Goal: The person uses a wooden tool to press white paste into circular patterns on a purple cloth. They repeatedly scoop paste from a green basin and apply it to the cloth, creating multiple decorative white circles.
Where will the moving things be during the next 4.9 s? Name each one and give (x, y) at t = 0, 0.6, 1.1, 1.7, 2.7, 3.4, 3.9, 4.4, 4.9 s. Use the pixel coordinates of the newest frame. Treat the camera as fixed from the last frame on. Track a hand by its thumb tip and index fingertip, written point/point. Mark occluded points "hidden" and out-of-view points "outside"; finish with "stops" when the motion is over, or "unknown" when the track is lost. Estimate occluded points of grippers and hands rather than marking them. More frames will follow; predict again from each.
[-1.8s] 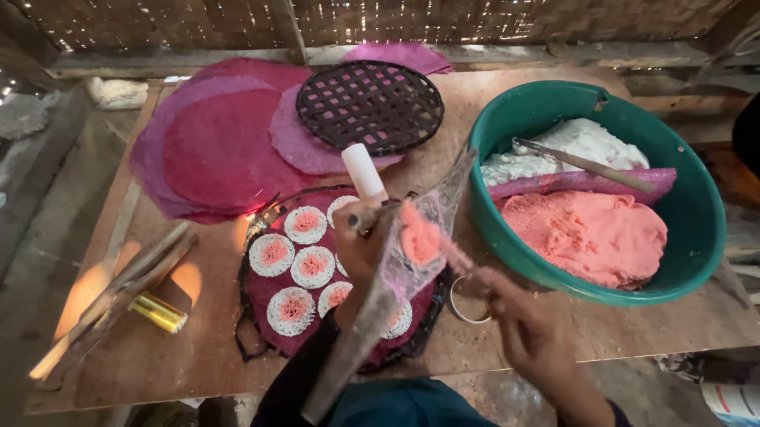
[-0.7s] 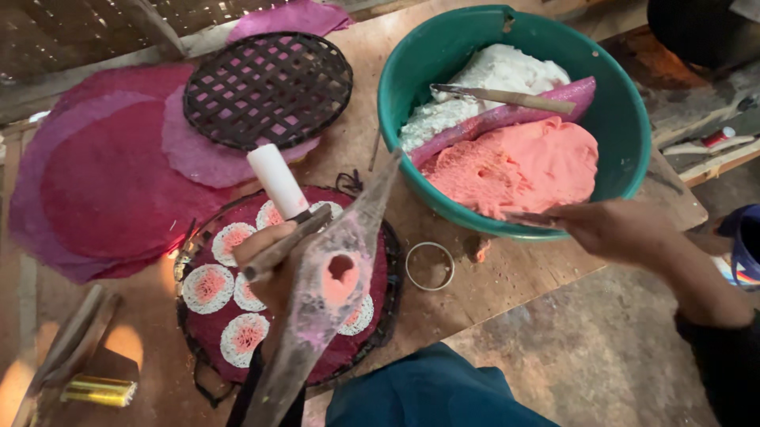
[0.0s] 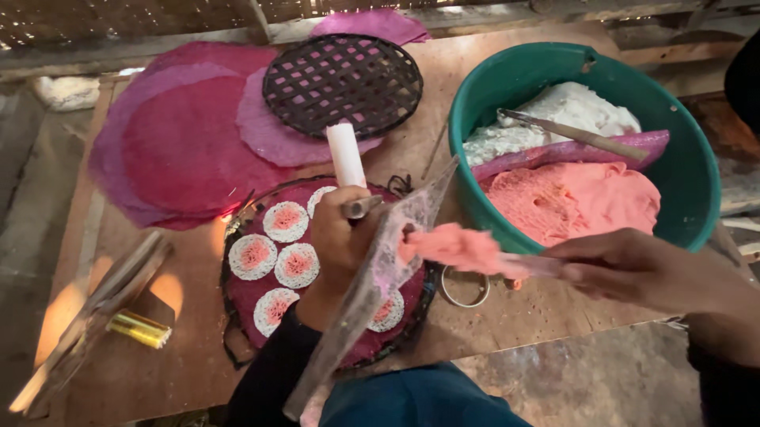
dark wooden press with red barrel: (392, 255) (344, 220) (357, 233) (303, 239) (370, 357) (441, 150) (415, 150) (480, 199) (469, 262)
dark wooden plunger with white rod: (355, 193) (291, 176) (298, 189) (409, 271) (411, 343) (471, 131) (442, 140) (533, 219) (508, 271)
spatula for pink paste: (540, 264) (484, 255) (446, 258) (639, 225) stops
magenta-lined tray of round cakes: (327, 270) (327, 270) (327, 270) (327, 270) (327, 270) (327, 270) (334, 278) (295, 248) (341, 269)
left hand: (396, 214)/(384, 208) (325, 180)/(314, 180) (320, 189)/(312, 190) (322, 191)/(318, 175) (426, 388)/(408, 355) (300, 365)/(268, 356) (301, 359)/(266, 358) (190, 330)/(171, 292) (246, 290)/(243, 261)
right hand: (572, 277)/(546, 266) (548, 292)/(513, 250) (463, 280)/(456, 258) (521, 239)/(513, 215) (421, 385)/(410, 303) (462, 206)/(457, 205) (444, 214)/(444, 219) (488, 285)/(459, 241) (476, 345)/(458, 303)

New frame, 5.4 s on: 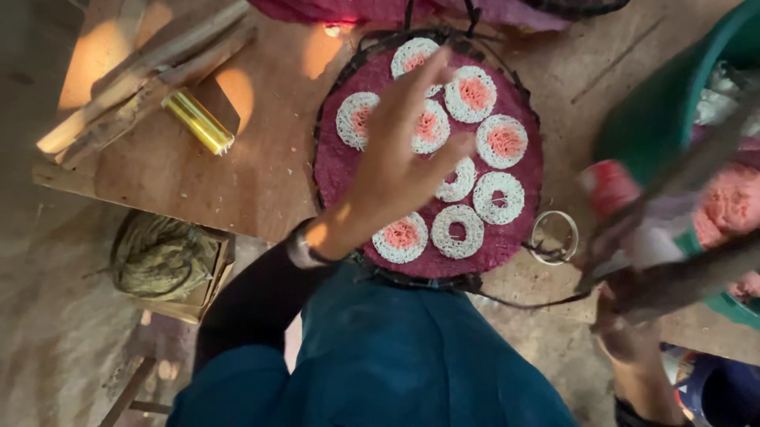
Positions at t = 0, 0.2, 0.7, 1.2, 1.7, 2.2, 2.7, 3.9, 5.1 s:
dark wooden press with red barrel: (653, 202) (714, 248) (487, 222) (451, 218) (450, 174) (438, 177) (490, 164) (647, 27) (597, 14)
dark wooden plunger with white rod: (701, 273) (712, 335) (526, 210) (472, 200) (474, 161) (447, 153) (519, 154) (625, 6) outside
left hand: (479, 135)/(445, 47) (514, 165)/(503, 56) (369, 73)/(460, 124) (372, 107)/(387, 132) (336, 63)/(370, 93) (338, 60)/(353, 87) (407, 38)/(425, 70) (260, 224)/(262, 226) (293, 262)/(288, 255)
right hand: (644, 303)/(625, 299) (662, 284)/(630, 255) (589, 249)/(544, 266) (526, 232)/(519, 247) (540, 197)/(531, 212) (504, 168)/(515, 201) (576, 177)/(558, 211) (580, 82)/(633, 64) outside

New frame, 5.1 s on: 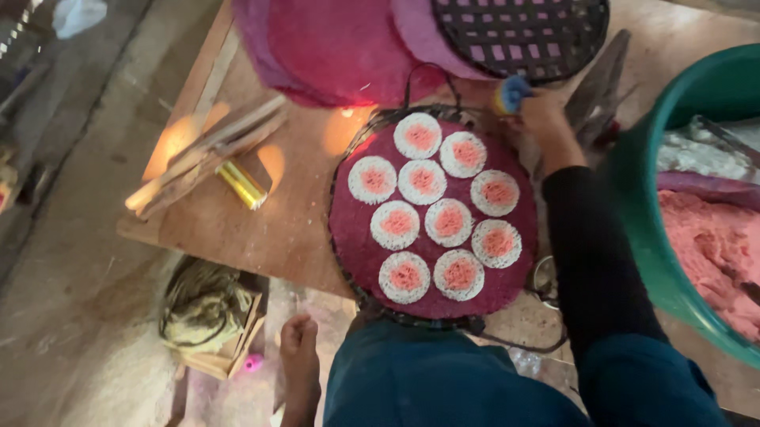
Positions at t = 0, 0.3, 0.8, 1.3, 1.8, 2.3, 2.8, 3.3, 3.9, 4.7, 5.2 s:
magenta-lined tray of round cakes: (433, 216) (433, 216) (433, 216) (433, 216) (433, 216) (433, 216) (417, 229) (375, 230) (168, 179) (210, 170) (210, 170)
light wooden press with gold barrel: (222, 164) (222, 164) (222, 164) (222, 164) (222, 164) (222, 164) (207, 179) (147, 167) outside (330, 302) (409, 255)
light wooden plunger with white rod: (204, 151) (204, 151) (204, 151) (204, 151) (204, 151) (204, 151) (193, 163) (133, 143) outside (362, 289) (465, 244)
small blue cup: (513, 95) (444, 129) (390, 141) (351, 266) (494, 318) (487, 308) (487, 308) (440, 307) (192, 256) (223, 263) (223, 263)
small yellow cup: (502, 100) (432, 133) (377, 147) (364, 209) (350, 274) (350, 274) (350, 274) (292, 259) (52, 200) (111, 185) (111, 185)
small red cup: hidden hidden (372, 151) (372, 150) (372, 150) (372, 150) (372, 150) (330, 147) (135, 91) (185, 77) (185, 77)
left hand: (312, 324)/(308, 318) (315, 322)/(312, 316) (317, 329)/(315, 323) (313, 328)/(311, 322) (307, 313)/(307, 310) (319, 300)/(314, 289) (226, 192)/(196, 191) (165, 164)/(168, 164) outside (386, 286)/(389, 263) (424, 244)/(422, 224)
right hand: (533, 86)/(516, 87) (451, 135)/(445, 120) (385, 137)/(380, 126) (333, 256)/(330, 247) (494, 297)/(488, 287) (531, 244)/(535, 233) (513, 227)/(504, 216) (472, 228)/(462, 221) (266, 192)/(263, 177) (423, 341)/(399, 288) (500, 78)/(484, 68)

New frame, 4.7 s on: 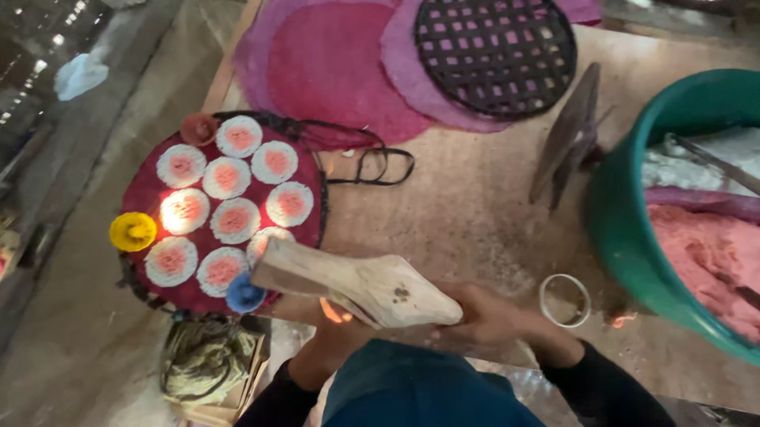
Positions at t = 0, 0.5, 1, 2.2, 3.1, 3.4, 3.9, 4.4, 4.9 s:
black woven lattice tray: (495, 53) (495, 53) (495, 53) (491, 12) (464, 226) stops
round light purple cloth: (445, 69) (445, 69) (445, 69) (445, 69) (480, 55) (483, 55) (461, 59) (488, 47) (475, 217)
light wooden press with gold barrel: (344, 299) (416, 250) (391, 272) (279, 271) (278, 307) (268, 303) (279, 299) (240, 275) (295, 256)
light wooden plunger with white rod: (374, 288) (468, 241) (534, 282) (238, 198) (293, 225) (275, 224) (279, 235) (250, 205) (320, 166)
left hand: (396, 285)/(398, 263) (428, 241)/(425, 222) (394, 305)/(395, 292) (215, 287)/(204, 261) (248, 292)/(232, 255) (229, 302)/(225, 268) (195, 308)/(215, 279) (258, 269)/(200, 255) (309, 201)/(251, 201)
right hand: (433, 335)/(409, 287) (483, 87)/(470, 81) (497, 282)/(502, 258) (481, 66)/(508, 59) (462, 118)/(468, 98) (466, 99)/(465, 97) (433, 121)/(440, 98) (494, 96)/(488, 89) (470, 305)/(462, 288)

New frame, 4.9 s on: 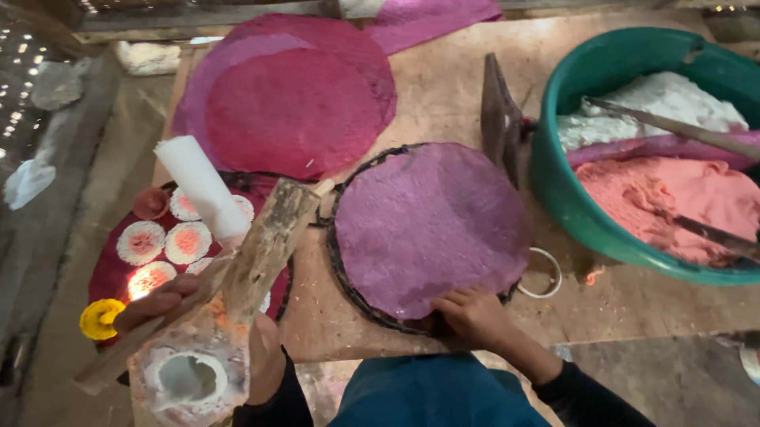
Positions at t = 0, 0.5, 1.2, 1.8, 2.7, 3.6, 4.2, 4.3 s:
spatula for white paste: (671, 126) (671, 126) (671, 126) (671, 126) (671, 126) (731, 120) (730, 89) (727, 80)
round light purple cloth: (430, 231) (444, 239) (422, 226) stops
white ring mold: (538, 273) (538, 273) (503, 252) (394, 272) stops
light wooden press with gold barrel: (208, 350) (240, 311) (231, 318) (239, 315) (210, 252) (306, 257) (323, 280) (331, 273)
light wooden plunger with white rod: (232, 243) (289, 213) (257, 208) (262, 230) (340, 216) (293, 214) (300, 226) (311, 223)
left hand: (220, 285)/(159, 303) (272, 281)/(193, 282) (267, 295)/(188, 285) (252, 298)/(182, 275) (229, 245)/(251, 224) (231, 248)/(257, 234) (266, 244)/(289, 254) (260, 246)/(282, 234)
right hand: (448, 320)/(435, 305) (451, 324)/(450, 304) (519, 290)/(512, 276) (506, 233)/(522, 213) (565, 186)/(541, 174) outside (675, 109)/(663, 99) (678, 106)/(669, 103)

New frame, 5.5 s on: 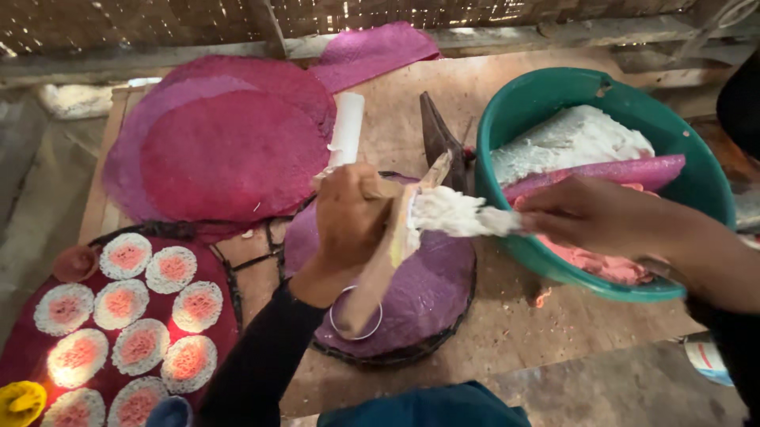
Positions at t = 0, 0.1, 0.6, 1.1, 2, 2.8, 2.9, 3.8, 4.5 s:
spatula for white paste: (558, 231) (532, 210) (499, 247) (449, 242) (583, 138) (583, 138) (583, 138) hidden hidden
light wooden press with gold barrel: (398, 237) (404, 241) (343, 202) (359, 210) (201, 281) (325, 327) (324, 335) (347, 324) (338, 331)
light wooden plunger with white rod: (347, 176) (334, 184) (298, 158) (304, 170) (330, 269) (440, 255) (429, 270) (373, 291) (356, 304)
left hand: (402, 205)/(388, 205) (402, 209)/(382, 203) (362, 183)/(336, 172) (371, 194)/(352, 173) (249, 292)/(235, 269) (362, 336)/(357, 313) (361, 345)/(355, 321) (180, 325)/(242, 264) (230, 313)/(249, 316)
right hand: (527, 229)/(539, 236) (477, 217)/(480, 211) (522, 269)/(519, 246) (456, 253)/(454, 236) (478, 118)/(484, 97) (438, 315)/(432, 221) (431, 350)/(426, 229) (468, 290)/(462, 309) (407, 288)/(427, 300)

